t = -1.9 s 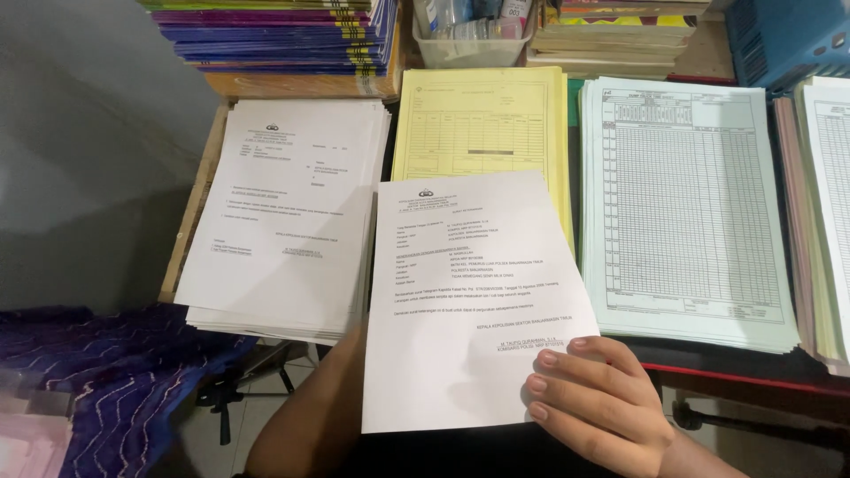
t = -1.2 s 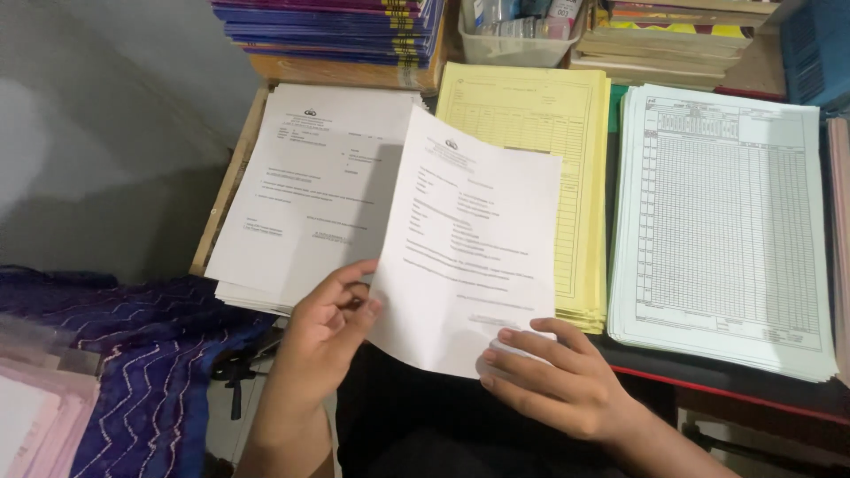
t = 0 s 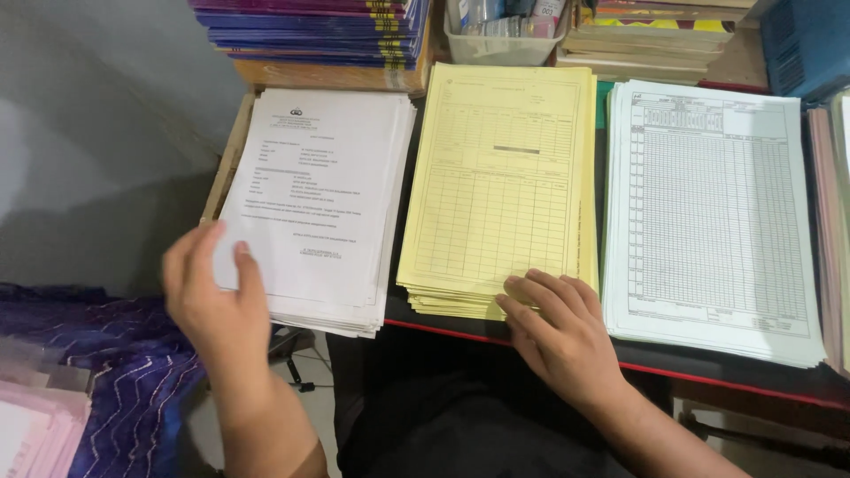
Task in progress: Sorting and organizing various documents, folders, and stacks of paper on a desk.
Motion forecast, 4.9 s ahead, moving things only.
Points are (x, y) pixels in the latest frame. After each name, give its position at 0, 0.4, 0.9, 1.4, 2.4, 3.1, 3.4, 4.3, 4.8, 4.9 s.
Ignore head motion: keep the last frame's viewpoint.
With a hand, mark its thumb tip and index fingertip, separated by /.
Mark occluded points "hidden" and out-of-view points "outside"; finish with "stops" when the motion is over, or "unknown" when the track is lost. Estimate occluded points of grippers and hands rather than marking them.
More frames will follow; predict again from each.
light blue grid sheet: outside outside outside outside outside outside (837, 215) (662, 244) (714, 221) (716, 221)
left hand: (234, 245)/(222, 225) (455, 271)/(402, 218) (466, 279)/(418, 226) (492, 293)/(449, 226) (494, 296)/(475, 255) (489, 295)/(471, 261) (502, 294)/(479, 256) (565, 310)/(579, 303) (533, 303)/(541, 283) (522, 299)/(529, 284)
right hand: (512, 314)/(501, 300) (556, 299)/(582, 251) (592, 295)/(613, 247) outside outside outside (751, 340)/(729, 302) (705, 391)/(690, 335) (781, 312)/(765, 328) (795, 319)/(773, 332)

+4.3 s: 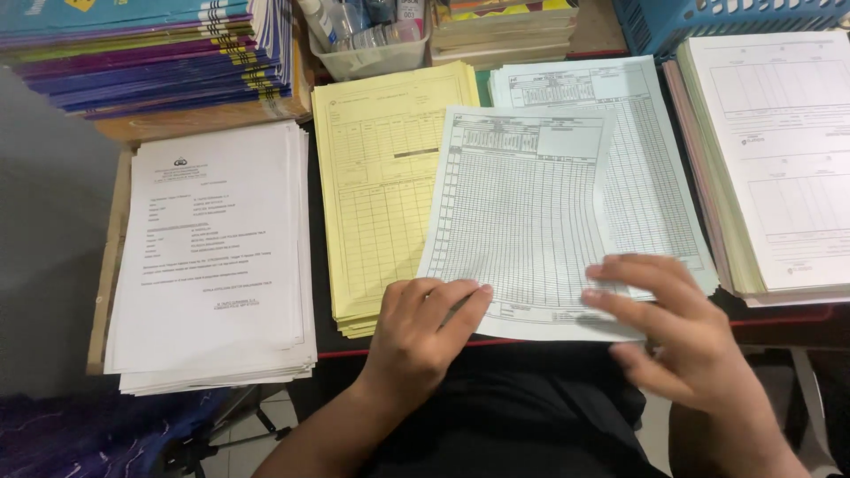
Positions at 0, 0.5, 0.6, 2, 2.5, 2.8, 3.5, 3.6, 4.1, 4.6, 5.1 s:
light blue grid sheet: (525, 223) (585, 185) (588, 184) (603, 173) stops
white form with two tables: (784, 157) (784, 157) (784, 157) (784, 157) (827, 151) (828, 152) (819, 152) (822, 151) (818, 150) (819, 150) (838, 153)
left hand: (473, 302)/(486, 291) (454, 299)/(455, 278) (443, 298)/(444, 282) (433, 295)/(430, 287) stops
right hand: (611, 346)/(588, 296) (668, 252)/(658, 270) (682, 255)/(667, 272) (781, 233)/(786, 207) (749, 226)/(761, 217) (782, 223)/(773, 220) (755, 239)/(756, 226) (748, 241)/(746, 213) (753, 244)/(723, 219) (757, 236)/(738, 213) (780, 223)/(774, 214)

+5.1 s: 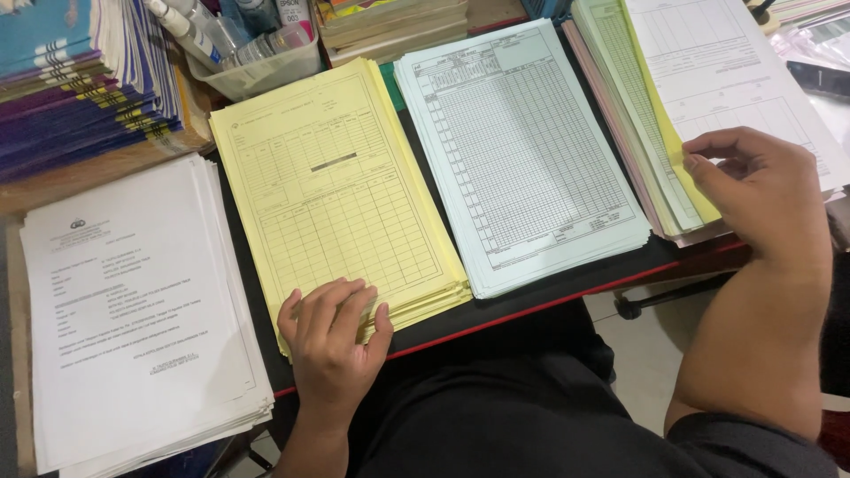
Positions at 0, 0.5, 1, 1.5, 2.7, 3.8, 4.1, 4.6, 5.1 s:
white form with two tables: (720, 88) (738, 85) (661, 79) (469, 254) (323, 192) (326, 193) (322, 192) (313, 193) (312, 195)
yellow checklist form: (663, 113) (679, 104) (672, 150) hidden hidden (422, 252) (417, 213) (416, 245) (416, 276)
left hand: (382, 303)/(375, 296) (380, 303)/(374, 297) (379, 303)/(374, 296) (382, 320)/(379, 325) (405, 315)/(396, 300) (389, 291)/(382, 278) (401, 297)/(389, 285) (406, 298)/(392, 290) (399, 295)/(387, 286)
right hand: (692, 161)/(686, 154) (704, 154)/(709, 143) (725, 166)/(705, 133) (601, 183)/(588, 213) (444, 307)/(435, 271) (440, 299)/(439, 273) (423, 298)/(424, 258) stops

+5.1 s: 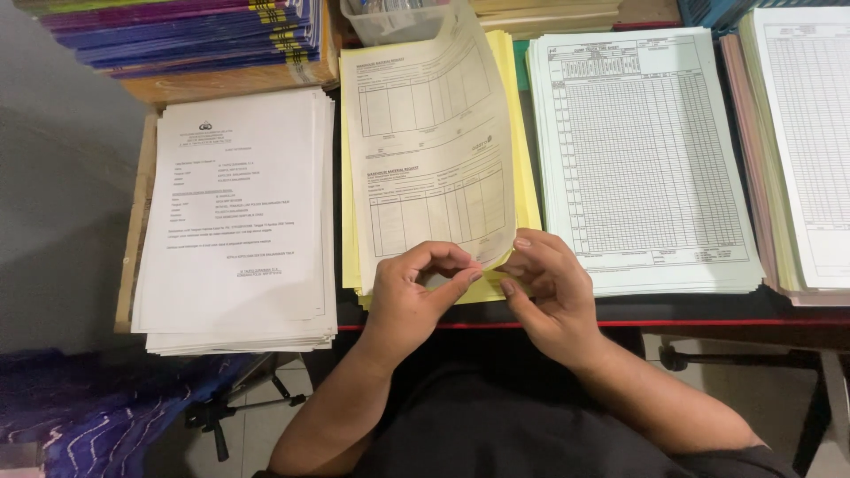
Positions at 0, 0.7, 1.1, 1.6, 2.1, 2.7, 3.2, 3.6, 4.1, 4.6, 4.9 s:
white form with two tables: (433, 153) (434, 151) (433, 151) (434, 151) (433, 151) (413, 155) (439, 184) (427, 188) (432, 191) (240, 215) (239, 221)
yellow checklist form: (502, 259) (514, 220) (516, 213) (525, 207) (439, 162) stops
left hand: (484, 272)/(475, 260) (481, 271)/(472, 258) (479, 272)/(470, 258) (480, 272)/(471, 258) (472, 270)/(461, 256) (443, 278)/(441, 270) (491, 317)/(489, 317) (469, 316)/(472, 316) (423, 301)/(430, 286) (255, 324)/(260, 319) (240, 316)/(239, 308)
right hand: (508, 281)/(518, 239) (507, 281)/(510, 238) (507, 281)/(507, 242) (508, 281)/(510, 238) (525, 279)/(542, 242) (496, 307)/(487, 290) (518, 298)/(553, 274) (512, 299)/(504, 288) (506, 302)/(503, 294) (498, 308)/(486, 300) (490, 309)/(477, 302)

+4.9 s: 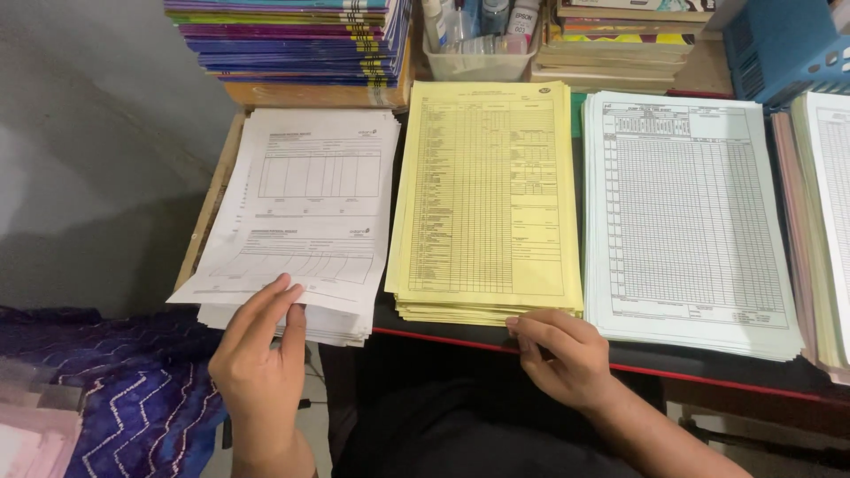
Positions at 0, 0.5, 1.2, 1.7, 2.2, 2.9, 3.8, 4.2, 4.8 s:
light blue grid sheet: (834, 199) (834, 199) (834, 199) (834, 199) outside outside (817, 216) (711, 234) (691, 224)
left hand: (295, 299)/(298, 290) (291, 299)/(292, 285) (359, 316)/(338, 287) (486, 303)/(479, 295) (482, 295)/(477, 286) (477, 296)/(472, 288) stops
right hand: (524, 332)/(512, 323) (521, 329)/(508, 328) (522, 331)/(507, 329) (664, 310)/(670, 288) (835, 296)/outside outside/(846, 281) outside (795, 208)/(796, 138) (757, 199)/(747, 126)

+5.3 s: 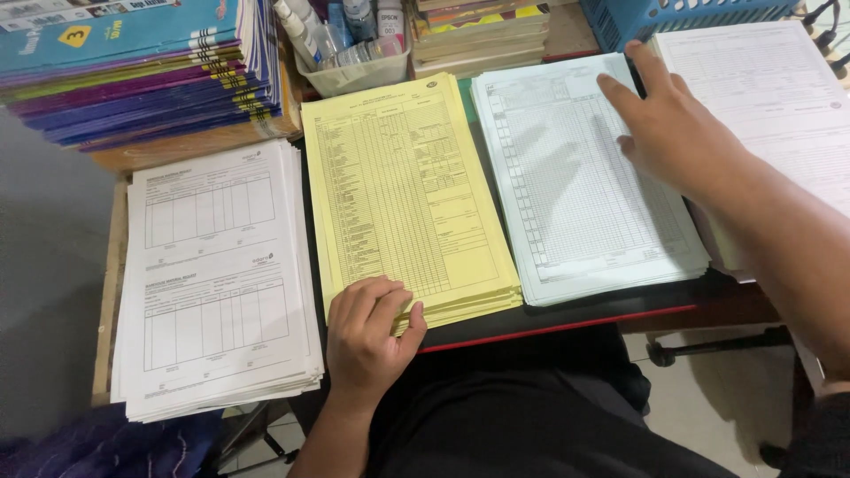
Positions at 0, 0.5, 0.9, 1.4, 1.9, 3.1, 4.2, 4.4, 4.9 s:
white densely printed form with round logos: (770, 126) (770, 126) (770, 126) (770, 126) (809, 119) (792, 108) (386, 315) (348, 310) (202, 296)
left hand: (415, 301)/(409, 300) (415, 302)/(409, 299) (414, 301)/(407, 300) (414, 301)/(408, 298) (414, 300)/(408, 297) (410, 300)/(405, 300) (382, 372)/(361, 317) (347, 386)/(341, 322) (151, 361)/(157, 347)
right hand: (630, 146)/(606, 74) (550, 270)/(546, 209) (555, 315)/(548, 245) (712, 202)/(737, 168) (721, 196)/(731, 183) (774, 172)/(781, 175) (587, 238)/(594, 254) (561, 244)/(567, 253) (501, 320)/(498, 325)

